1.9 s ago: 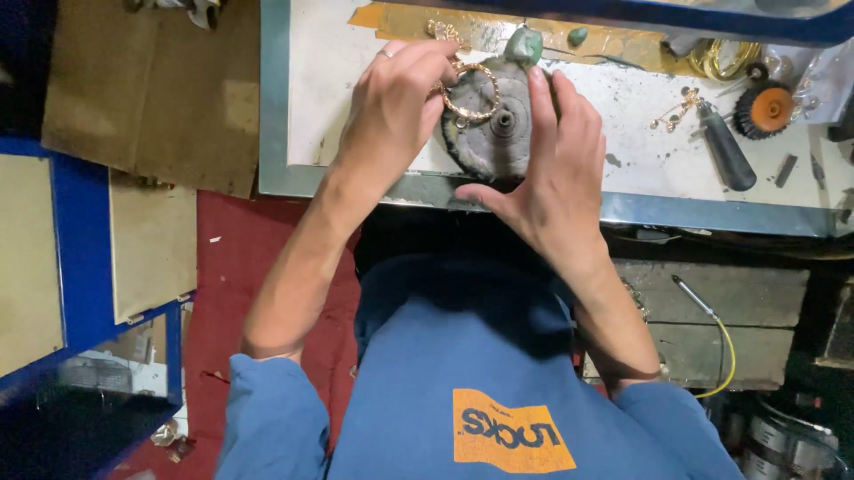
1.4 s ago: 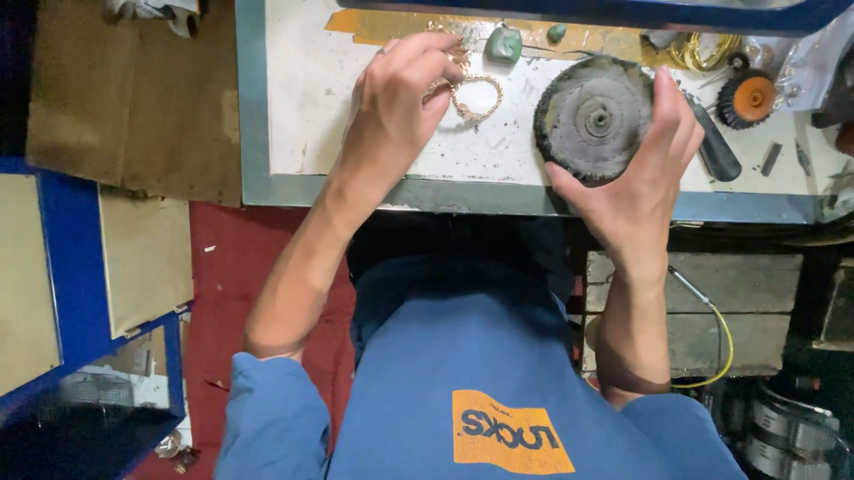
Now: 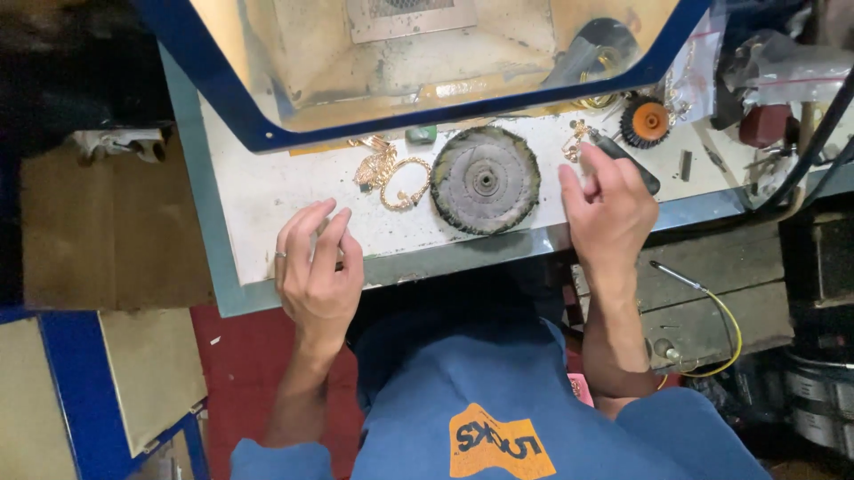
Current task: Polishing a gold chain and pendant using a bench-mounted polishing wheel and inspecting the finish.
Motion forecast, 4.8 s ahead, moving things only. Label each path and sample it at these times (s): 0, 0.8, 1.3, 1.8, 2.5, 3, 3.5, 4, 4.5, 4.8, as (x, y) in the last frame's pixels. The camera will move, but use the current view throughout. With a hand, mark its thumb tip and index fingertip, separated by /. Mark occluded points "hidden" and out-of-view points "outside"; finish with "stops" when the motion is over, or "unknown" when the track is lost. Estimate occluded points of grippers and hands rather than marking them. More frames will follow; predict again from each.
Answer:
thin gold chain with charms: (575, 140) (577, 167) (592, 203) (591, 190) (506, 169) (449, 195) (408, 204) stops
left hand: (340, 225)/(349, 211) (324, 221)/(333, 207) (317, 219)/(330, 210) (319, 225)/(331, 214) (328, 224)/(335, 209) (332, 224)/(338, 208) (330, 224)/(337, 206) stops
right hand: (565, 165)/(583, 149) (600, 161)/(595, 172) (626, 175)/(631, 174) (623, 179)/(618, 145) (517, 178)/(498, 178) (445, 209)/(433, 199) (396, 231)/(383, 227) (398, 252)/(392, 250) (401, 259)/(396, 260) (397, 261)/(398, 266)

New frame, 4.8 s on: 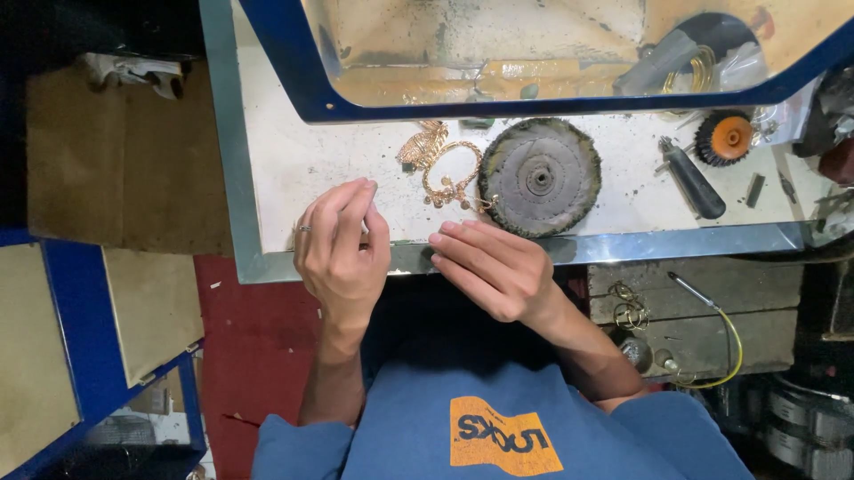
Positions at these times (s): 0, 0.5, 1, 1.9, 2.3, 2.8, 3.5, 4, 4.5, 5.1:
thin gold chain with charms: (458, 197) (446, 192) (448, 203) (466, 234) (458, 225) (453, 229) (452, 242) (451, 220) (458, 229) (440, 242)
left hand: (365, 201)/(375, 183) (362, 198)/(370, 182) (364, 204)/(376, 189) (462, 242)/(472, 214) (448, 225)/(454, 195) (431, 223)/(424, 194) (422, 213)/(423, 190) (425, 217)/(426, 187) (432, 229)/(437, 204) (434, 243)/(433, 226)
right hand: (436, 263)/(434, 265) (467, 198)/(470, 199) (460, 232)/(459, 228) (480, 236)/(476, 225) (491, 225)/(510, 199) (493, 218)/(507, 196) (499, 223)/(506, 203) (491, 231)/(508, 206) (495, 240)/(488, 218) (456, 239)/(449, 232)

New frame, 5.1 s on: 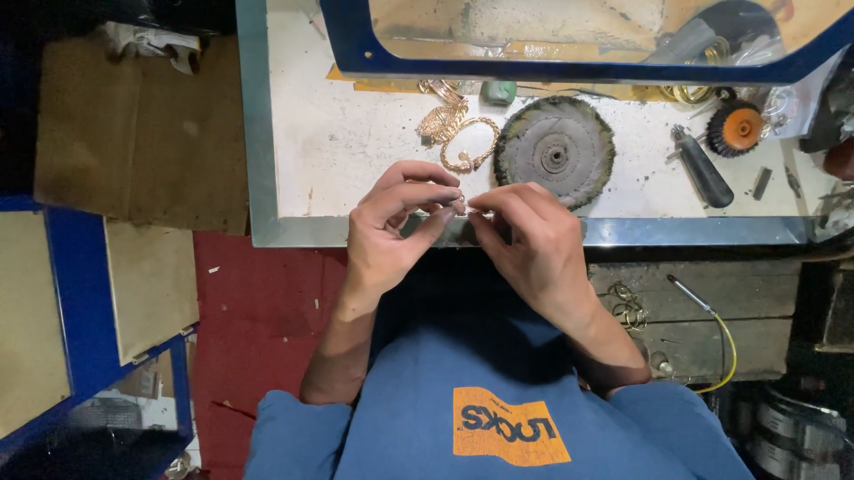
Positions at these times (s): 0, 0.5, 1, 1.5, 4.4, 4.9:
thin gold chain with charms: (464, 208) (466, 214) (419, 271) (796, 297) (604, 275) (523, 222)
left hand: (457, 210)/(460, 190) (446, 196)/(453, 175) (390, 174)/(438, 129) (395, 158)/(458, 114) (416, 130)/(495, 76) (444, 146)/(529, 102)
right hand: (476, 212)/(472, 202) (481, 205)/(481, 207) (447, 278)/(438, 263) (837, 335)/(782, 350) (543, 295)/(537, 293) (539, 224)/(549, 223)

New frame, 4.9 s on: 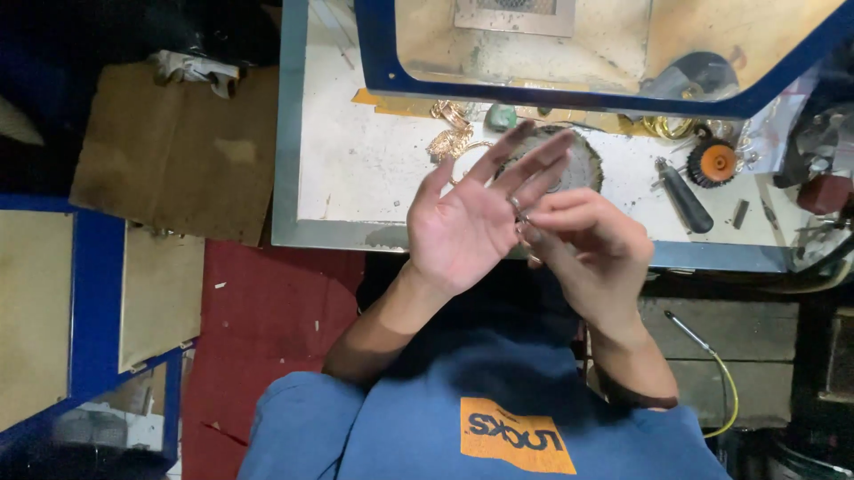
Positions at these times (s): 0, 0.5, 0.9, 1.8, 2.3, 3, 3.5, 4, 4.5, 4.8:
grey cloth buffing wheel: (560, 168) (560, 168) (560, 168) (571, 193) hidden hidden hidden hidden hidden hidden
thin gold chain with charms: (522, 227) (511, 207) (478, 194) hidden hidden hidden hidden hidden hidden hidden
dark grey finger guard: (663, 85) (663, 85) (663, 85) (663, 85) hidden hidden hidden (646, 120) (666, 153) hidden
left hand: (455, 158)/(530, 127) (499, 217)/(503, 192) (479, 196)/(479, 184) (468, 193)/(479, 185) (464, 193)/(478, 184) (465, 193)/(483, 188) (462, 191)/(478, 185) (463, 195)/(474, 185) stops
right hand: (535, 229)/(544, 228) (525, 208)/(533, 196) (515, 210)/(512, 204) (557, 238)/(583, 178) unknown

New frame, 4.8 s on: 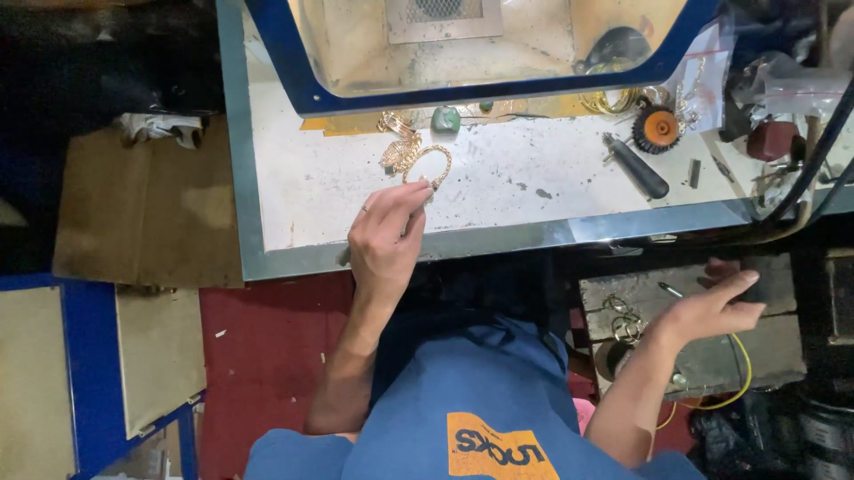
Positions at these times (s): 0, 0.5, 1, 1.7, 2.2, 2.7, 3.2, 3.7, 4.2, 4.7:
gold filigree pendant: (399, 155) (399, 155) (399, 155) (399, 155) (399, 155) (399, 155) (403, 150) (411, 84) (413, 27) (418, 25)
green polishing compound lump: (446, 120) (446, 120) (446, 120) (446, 120) (446, 120) (446, 120) (442, 119) (450, 58) outside outside
dark grey finger guard: hidden hidden hidden hidden (690, 285) (612, 280) (445, 83) (497, 24) outside outside
left hand: (422, 202)/(428, 192) (420, 200)/(431, 194) (422, 200)/(432, 193) (423, 198)/(436, 190) (439, 195)/(447, 184) (375, 134)/(376, 108) (402, 156)/(407, 138) (399, 77)/(406, 68) (409, 10)/(416, 7) (405, 15)/(416, 6)
right hand: (757, 276)/(731, 275) (671, 227)/(662, 243) (672, 246)/(671, 248) (665, 220)/(656, 233) (681, 287)/(676, 280) (582, 292)/(613, 281) (452, 130)/(475, 133) (442, 72)/(463, 19) outside outside

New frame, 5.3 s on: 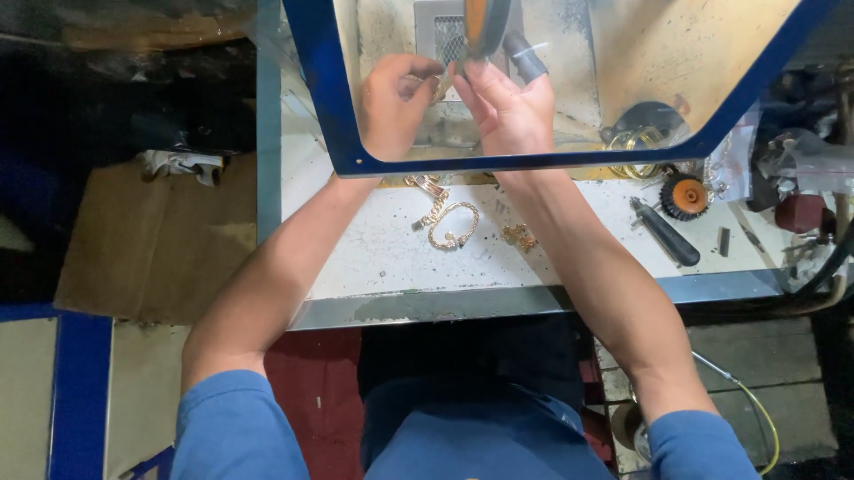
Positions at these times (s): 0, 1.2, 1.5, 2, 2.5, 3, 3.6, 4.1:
gold filigree pendant: (444, 83) (453, 94) (455, 85) (471, 62) (475, 60) (464, 56) (468, 75) (471, 62)
green polishing compound lump: (470, 64) (465, 186) stops
dark grey finger guard: (526, 57) (534, 49) (535, 47) (542, 41) (550, 46) (546, 47) (555, 57) (549, 54)
left hand: (432, 77)/(442, 68) (446, 81)/(448, 78) (443, 66)/(457, 68) (465, 63)/(459, 50) (472, 74)/(464, 54) (461, 65)/(455, 47) (464, 87)/(462, 65) (466, 72)/(464, 59)
right hand: (468, 62)/(502, 33) (473, 103)/(510, 47) (468, 87)/(516, 31) (473, 68)/(519, 41) (489, 59)/(526, 44) (477, 57)/(516, 36) (477, 77)/(523, 67) (474, 63)/(519, 46)

